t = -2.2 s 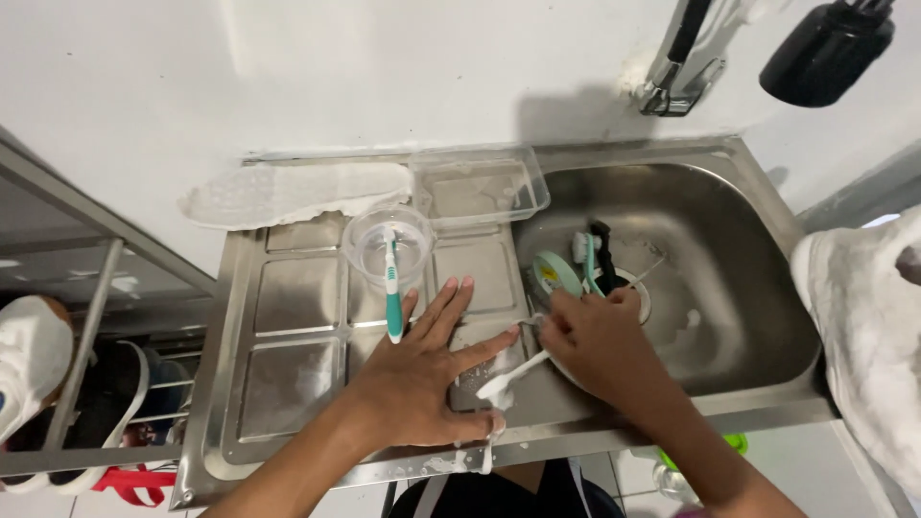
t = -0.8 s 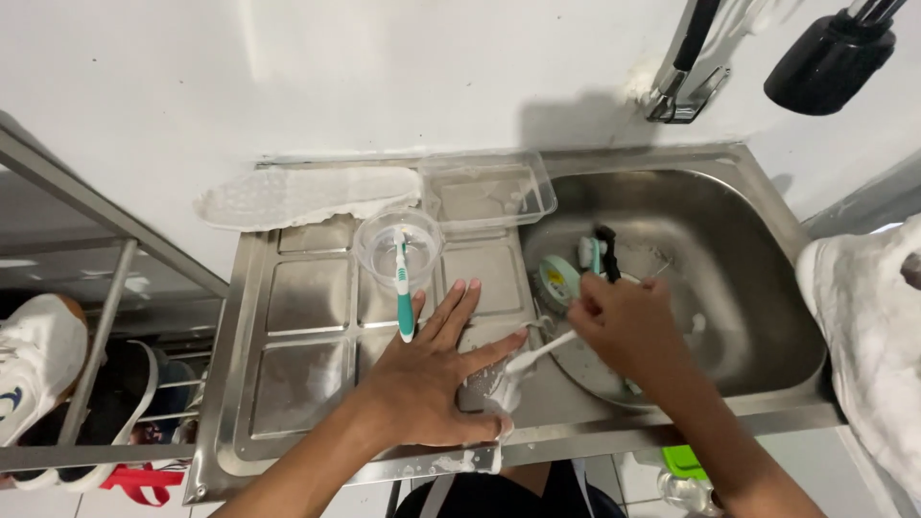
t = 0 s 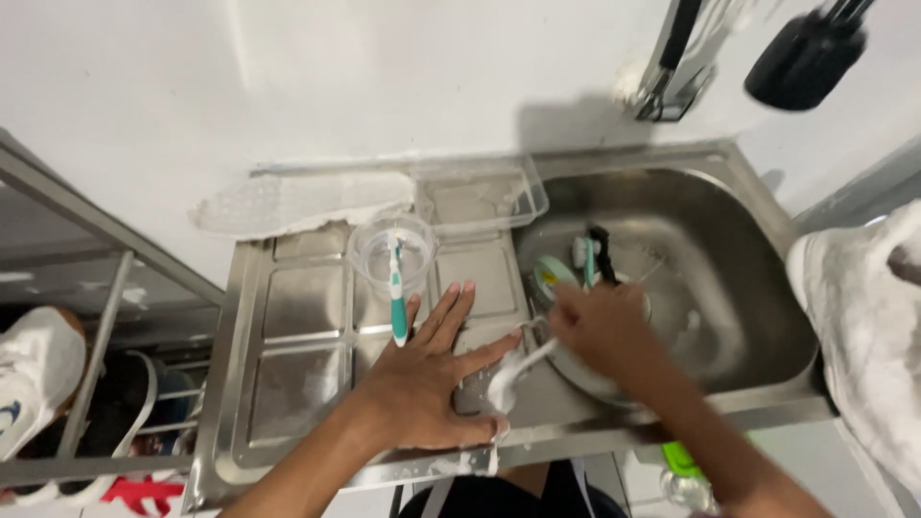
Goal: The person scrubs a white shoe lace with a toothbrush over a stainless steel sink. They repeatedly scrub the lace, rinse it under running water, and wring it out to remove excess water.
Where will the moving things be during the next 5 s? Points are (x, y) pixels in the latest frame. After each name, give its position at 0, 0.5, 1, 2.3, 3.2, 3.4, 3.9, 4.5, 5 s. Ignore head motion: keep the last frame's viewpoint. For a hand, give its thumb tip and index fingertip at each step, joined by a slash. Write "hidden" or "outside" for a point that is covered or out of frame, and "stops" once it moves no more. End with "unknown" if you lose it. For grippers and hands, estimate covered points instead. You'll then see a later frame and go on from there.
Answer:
white shoelace: (501, 403) (497, 399) (501, 401) (504, 381) (500, 390) stops
white and lime green toothbrush: (551, 347) (550, 347) (552, 347) (543, 355) (566, 335) (558, 346) (558, 349) (570, 332) (570, 335)
right hand: (557, 314)/(567, 327) (559, 316)/(569, 331) (557, 320)/(563, 332) (542, 324)/(551, 342) (575, 304)/(593, 318) (559, 321)/(572, 336) (555, 317)/(568, 338) (575, 308)/(591, 324) (580, 308)/(599, 325)

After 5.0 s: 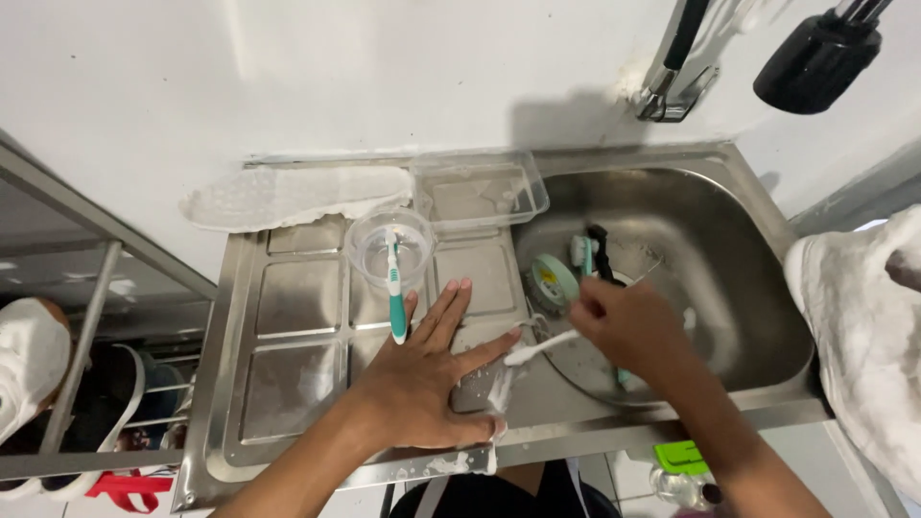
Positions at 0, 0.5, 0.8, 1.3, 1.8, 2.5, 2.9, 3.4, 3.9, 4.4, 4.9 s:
white shoelace: (499, 391) (500, 390) (501, 391) (500, 394) (499, 391) (502, 384) (504, 358) (525, 347) (537, 327) (535, 322) (532, 321)
white and lime green toothbrush: (568, 335) (568, 338) (561, 353) (560, 348) (561, 350) (572, 344) (539, 317) (572, 298) (689, 260) (708, 259) (733, 272)
left hand: (501, 430)/(520, 332) (498, 434)/(520, 332) (500, 430)/(519, 331) (497, 433)/(518, 335) (497, 428)/(519, 330) (495, 425)/(516, 335) (479, 401)/(491, 359) (514, 367)/(510, 363) (483, 358)/(483, 371) (476, 351)/(469, 367) (461, 351)/(462, 354)
right hand: (579, 309)/(597, 326) (578, 309)/(596, 329) (564, 321)/(577, 342) (571, 316)/(575, 335) (575, 320)/(583, 333) (574, 312)/(601, 346) (549, 347)/(537, 337) (565, 329)/(564, 335) (657, 279)/(644, 293) (678, 275)/(651, 278) (688, 285)/(689, 320)

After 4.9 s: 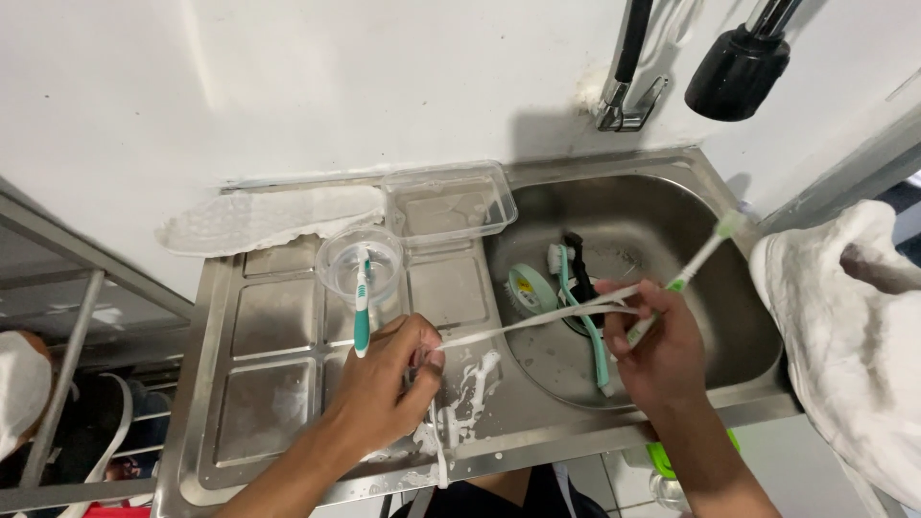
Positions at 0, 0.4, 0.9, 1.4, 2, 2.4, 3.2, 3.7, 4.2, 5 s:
white shoelace: (497, 331) (497, 328) (490, 321) (485, 318) (486, 326) (477, 357) (462, 383) (451, 390) stops
white and lime green toothbrush: (686, 273) (693, 276) (648, 273) (641, 270) (641, 272) (583, 279) (553, 295) (551, 363) (541, 350) (505, 369)
left hand: (428, 364)/(429, 367) (431, 361)/(427, 367) (430, 352)/(425, 366) (408, 341)/(416, 364) (411, 348)/(417, 366) (428, 398)/(415, 403) (437, 411)/(470, 382) (446, 400)/(464, 386) (446, 428)/(474, 364) (448, 439)/(472, 356)
right hand: (646, 289)/(648, 322) (663, 278)/(625, 273) (601, 289)/(606, 257) (616, 284)/(597, 302) (617, 282)/(601, 318) (575, 295)/(576, 329) (555, 312)/(554, 312) (562, 369)/(581, 382) (551, 356)/(565, 365) (504, 353)/(519, 361)

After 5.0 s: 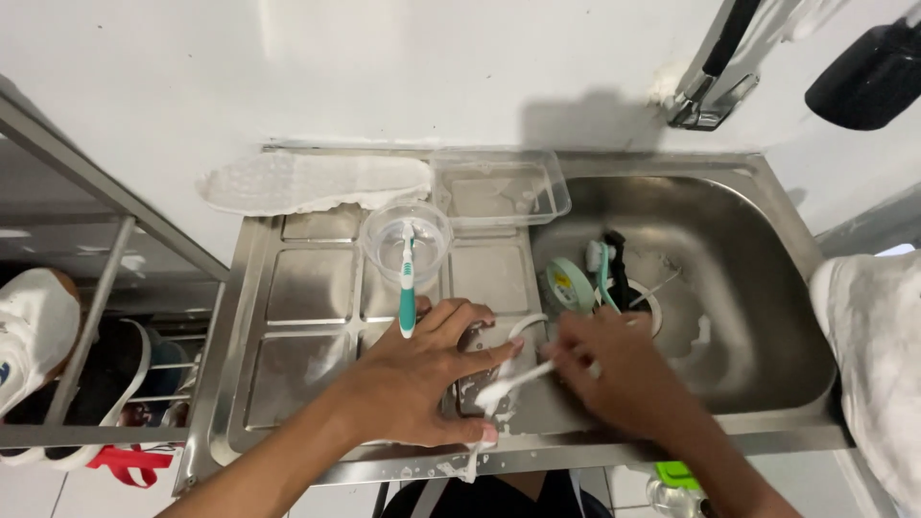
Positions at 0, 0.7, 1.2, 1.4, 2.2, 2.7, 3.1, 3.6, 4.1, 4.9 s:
white shoelace: (499, 377) (500, 391) (502, 392) (500, 392) (502, 391) (502, 390) (505, 382) (509, 380) (510, 374) (508, 400)
white and lime green toothbrush: (548, 367) (565, 341) (565, 346) (571, 338) (563, 335) (566, 330) (548, 358) (544, 368) (551, 367) (603, 294)
left hand: (492, 434)/(519, 350) (491, 437)/(522, 348) (494, 440)/(524, 347) (495, 438)/(523, 345) (497, 438)/(525, 342) (496, 440)/(524, 341) (493, 439)/(525, 342) (496, 443)/(524, 344) (498, 443)/(527, 342) (511, 407)/(507, 388)
right hand: (549, 350)/(563, 360) (574, 324)/(572, 325) (571, 325)/(571, 337) (575, 317)/(585, 332) (564, 316)/(574, 330) (566, 308)/(576, 323) (549, 333)/(548, 344) (540, 344)/(544, 359) (549, 342)/(557, 357) (629, 289)/(630, 313)

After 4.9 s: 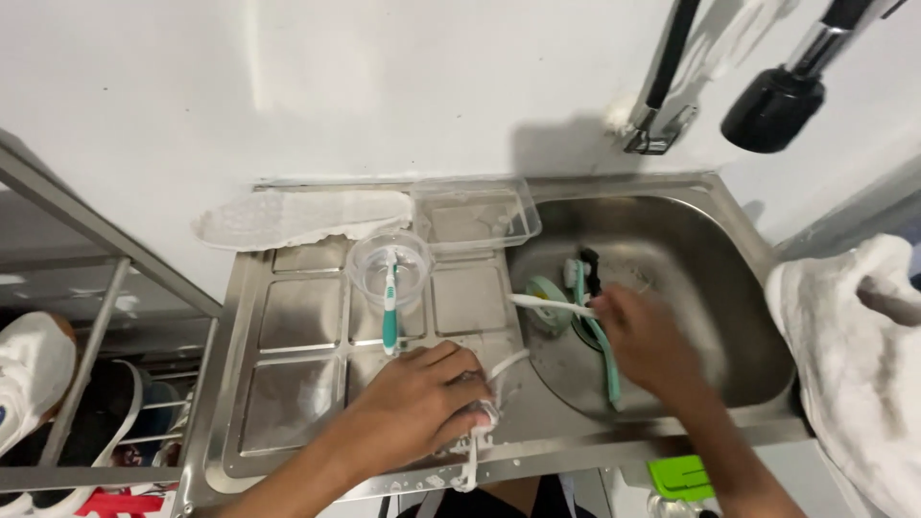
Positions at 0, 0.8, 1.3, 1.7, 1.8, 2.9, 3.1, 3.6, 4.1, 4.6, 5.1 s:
white shoelace: (486, 410) (556, 362) (621, 363) (581, 359) (580, 362) (539, 328) (502, 336) (475, 348) (425, 365) (403, 383) (444, 388)
white and lime green toothbrush: (573, 308) (540, 358) stops
left hand: (489, 417)/(486, 400) (564, 252)/(562, 253) (613, 387)/(633, 391) (610, 252)/(629, 250) (609, 244)/(630, 239) (420, 312)/(445, 322) (333, 383)/(364, 408) (340, 388)/(325, 411) (339, 411)/(348, 406) (334, 412)/(350, 394) (394, 430)/(408, 403)
right hand: (598, 302)/(601, 324) (530, 455)/(516, 467) (672, 259)/(617, 279) (562, 430)/(530, 400) (559, 436)/(530, 418) (658, 328)/(659, 345) (665, 281)/(663, 284) (643, 230)/(649, 226) (549, 358)/(545, 349) (474, 376)/(477, 380) (487, 379)/(476, 366)

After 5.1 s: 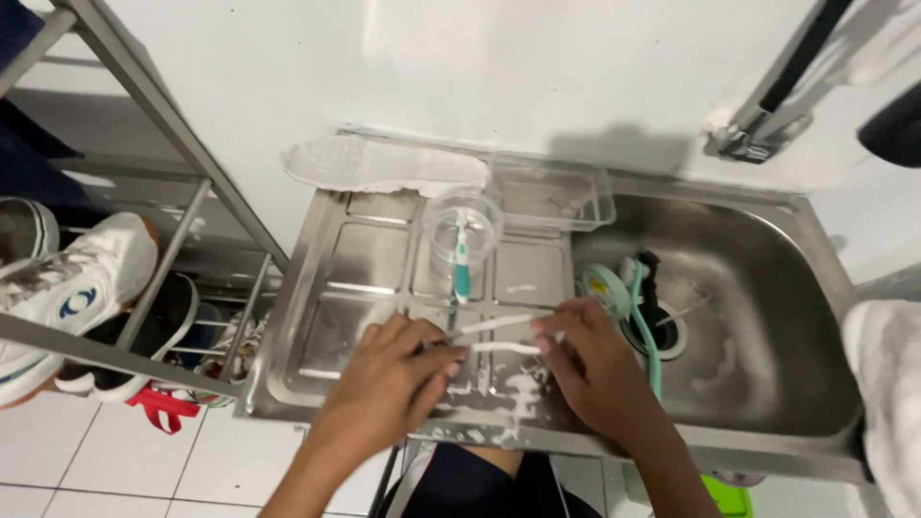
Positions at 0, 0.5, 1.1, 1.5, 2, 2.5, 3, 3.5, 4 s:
white shoelace: (501, 344) (512, 330) (477, 341) (482, 342) (491, 355) (504, 335) (501, 330) (494, 340) (496, 340)
white and teal toothbrush: (460, 258) (460, 258) (460, 258) (460, 258) (460, 258) (460, 258) (460, 258) (470, 257) (500, 246)
left hand: (448, 374)/(464, 352) (456, 361)/(464, 337) (435, 357)/(438, 354) (439, 360)/(452, 353) (459, 379)/(495, 349) (487, 366)/(515, 323) stops
right hand: (546, 342)/(534, 329) outside (515, 331)/(513, 338) (518, 330)/(518, 331) (522, 318)/(527, 317) (528, 307)/(528, 301) (534, 277)/(526, 274) (465, 243)/(456, 262) (517, 267)/(512, 270)

